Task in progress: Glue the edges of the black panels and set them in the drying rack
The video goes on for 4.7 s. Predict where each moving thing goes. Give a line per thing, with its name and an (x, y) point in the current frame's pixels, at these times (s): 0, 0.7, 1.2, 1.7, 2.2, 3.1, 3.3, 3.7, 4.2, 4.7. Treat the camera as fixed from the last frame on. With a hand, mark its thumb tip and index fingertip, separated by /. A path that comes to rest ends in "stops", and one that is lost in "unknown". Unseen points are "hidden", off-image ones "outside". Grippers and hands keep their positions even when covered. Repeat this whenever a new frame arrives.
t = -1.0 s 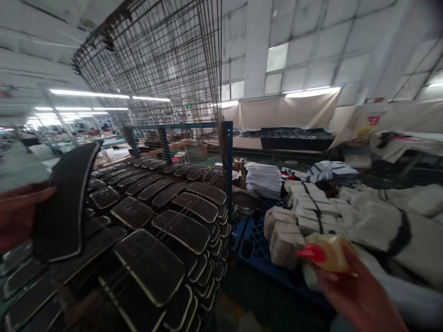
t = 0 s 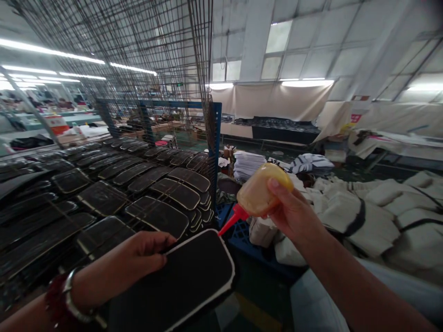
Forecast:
black panel with white edging: (176, 284) (168, 283) (177, 271) (193, 279) (207, 287) (229, 262) (238, 252) (248, 238) (248, 235) (240, 224)
glue bottle with red nozzle: (261, 192) (262, 202) (273, 205) (271, 216) (280, 238) (320, 265) (337, 252) (351, 252) (341, 254) (314, 250)
left hand: (175, 264)/(186, 263) (168, 261)/(177, 262) (171, 256)/(178, 249) (185, 269)/(191, 258) (207, 265)/(201, 256) (214, 245)/(216, 236) unknown
right hand: (270, 178)/(262, 180) (270, 192)/(262, 188) (284, 198)/(279, 195) (279, 208)/(275, 205) (287, 229)/(281, 222) (331, 257)/(314, 241) (350, 249)/(340, 231) (365, 250)/(356, 237) (355, 251)/(349, 241) (323, 244)/(308, 238)

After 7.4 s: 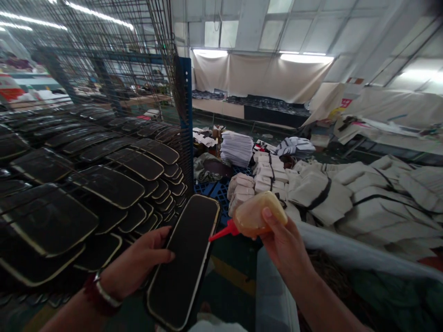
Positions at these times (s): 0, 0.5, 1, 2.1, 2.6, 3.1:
black panel with white edging: (186, 258) (189, 245) (195, 225) (215, 244) (208, 241) (216, 254)
glue bottle with red nozzle: (257, 215) (256, 237) (269, 241) (262, 215) (261, 224) (263, 237)
left hand: (181, 258)/(191, 238) (187, 242)/(193, 228) (189, 223)/(188, 213) (207, 259)/(214, 230) (201, 252)/(204, 226) (208, 257)/(212, 234)
right hand: (264, 208)/(260, 206) (263, 233)/(259, 216) (275, 240)/(273, 226) (267, 214)/(266, 199) (266, 216)/(254, 213) (272, 223)/(253, 224)

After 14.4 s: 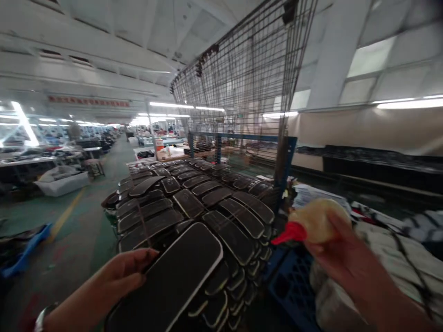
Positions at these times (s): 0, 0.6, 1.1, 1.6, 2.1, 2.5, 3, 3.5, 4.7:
black panel with white edging: (170, 281) outside outside (278, 327) (282, 309) (300, 311) (318, 318) (319, 298) (312, 249)
glue bottle with red nozzle: (315, 222) (387, 243) (401, 248) (403, 260) (404, 257) (399, 262) (419, 298) outside outside
left hand: (157, 281)/(171, 267) (251, 312)/(261, 301) (261, 311)/(268, 305) (262, 302)/(265, 294) (265, 305)/(261, 286) (292, 310)/(286, 292) (309, 303)/(298, 285) (307, 284)/(298, 266) (294, 253)/(296, 248)
right hand: (334, 212)/(317, 205) (404, 230)/(379, 227) (419, 236)/(396, 232) (420, 248)/(395, 234) (424, 248)/(394, 237) (415, 255)/(401, 257) (437, 290)/(406, 275) outside outside

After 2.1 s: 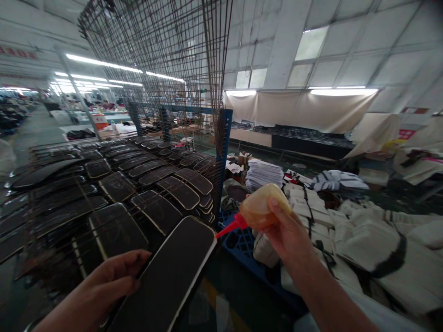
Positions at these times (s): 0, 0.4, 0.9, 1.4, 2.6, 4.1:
black panel with white edging: (168, 277) (183, 273) (196, 274) (205, 256) (213, 216) (268, 232)
glue bottle with red nozzle: (262, 208) (262, 213) (266, 236) (280, 255) (295, 254) (318, 245)
left hand: (145, 281)/(156, 261) (171, 277)/(177, 260) (190, 265)/(191, 251) (196, 248)/(197, 234) (198, 223)/(196, 218) (221, 242)/(222, 252)
right hand: (268, 200)/(263, 194) (268, 206)/(267, 208) (273, 228)/(267, 221) (288, 250)/(284, 233) (307, 250)/(307, 237) (327, 231)/(295, 229)

